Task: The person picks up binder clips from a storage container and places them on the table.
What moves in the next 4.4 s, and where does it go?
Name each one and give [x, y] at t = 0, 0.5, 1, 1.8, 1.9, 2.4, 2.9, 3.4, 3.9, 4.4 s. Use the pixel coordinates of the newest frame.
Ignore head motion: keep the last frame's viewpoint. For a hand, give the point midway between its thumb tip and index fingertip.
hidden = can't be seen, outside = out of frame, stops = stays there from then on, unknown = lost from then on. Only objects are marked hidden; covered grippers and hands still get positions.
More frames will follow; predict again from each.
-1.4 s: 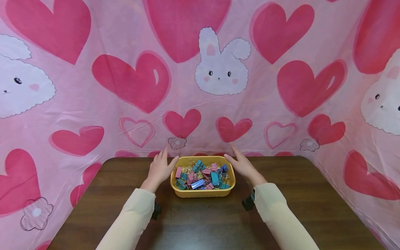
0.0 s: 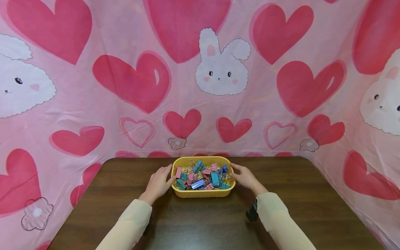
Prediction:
yellow plastic tray: [203, 176] [203, 177] [203, 177] [201, 180] [201, 181] [197, 186] [191, 197] [187, 207] [186, 212] [186, 212]
left hand: [173, 173] [174, 174] [173, 174] [171, 177] [170, 178] [166, 183] [157, 195] [151, 206] [149, 212] [149, 212]
right hand: [231, 170] [231, 171] [231, 171] [230, 176] [230, 177] [228, 182] [223, 191] [220, 200] [220, 206] [219, 206]

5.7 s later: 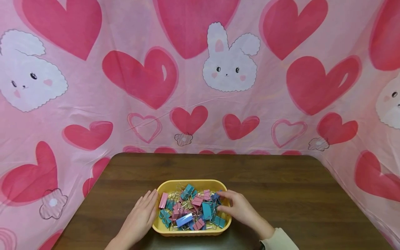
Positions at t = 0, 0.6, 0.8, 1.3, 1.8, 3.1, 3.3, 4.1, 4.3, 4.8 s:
blue binder clip: [216, 198] [216, 198] [216, 199] [218, 197] [223, 187] [235, 175] stops
right hand: [216, 203] [214, 206] [214, 206] [217, 199] [225, 185] [236, 173] [238, 175] [235, 175] [235, 174] [240, 167]

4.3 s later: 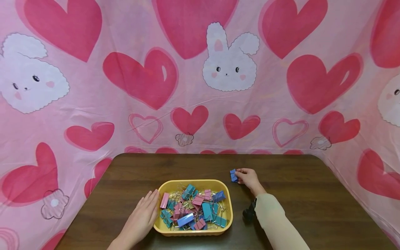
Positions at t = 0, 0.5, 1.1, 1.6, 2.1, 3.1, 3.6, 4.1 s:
pink binder clip: [199, 200] [199, 200] [199, 200] [199, 200] [197, 200] [196, 195] [214, 178] [239, 164]
right hand: [236, 174] [241, 166] [222, 184] [211, 199] [206, 201] [208, 190] [226, 170] [252, 160]

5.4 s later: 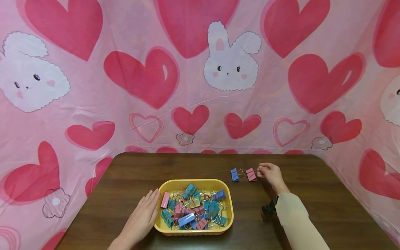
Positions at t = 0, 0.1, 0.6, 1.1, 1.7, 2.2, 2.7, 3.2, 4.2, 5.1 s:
teal binder clip: [213, 208] [213, 208] [213, 208] [213, 208] [213, 208] [213, 208] [212, 209] [211, 212] [216, 183] [260, 161]
right hand: [261, 167] [261, 167] [265, 163] [243, 163] [216, 182] [210, 193] [211, 200] [211, 196] [226, 176] [271, 156]

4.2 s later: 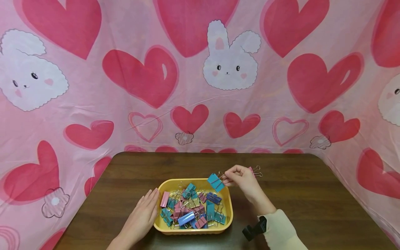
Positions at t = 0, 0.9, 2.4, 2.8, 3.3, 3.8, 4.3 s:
teal binder clip: [216, 183] [259, 160] [268, 174] stops
right hand: [226, 175] [270, 155] [278, 168] [285, 166] [274, 153] [239, 158] [207, 178]

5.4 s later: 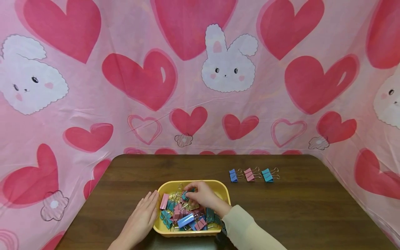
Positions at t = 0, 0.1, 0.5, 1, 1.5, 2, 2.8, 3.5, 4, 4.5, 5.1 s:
teal binder clip: [186, 195] [186, 195] [188, 193] [195, 190] [202, 191] [217, 176] [264, 157] [287, 168] [286, 175] stops
right hand: [184, 196] [185, 196] [189, 196] [197, 187] [207, 181] [225, 167] [277, 152] [299, 164] [296, 172] [295, 173] [304, 166]

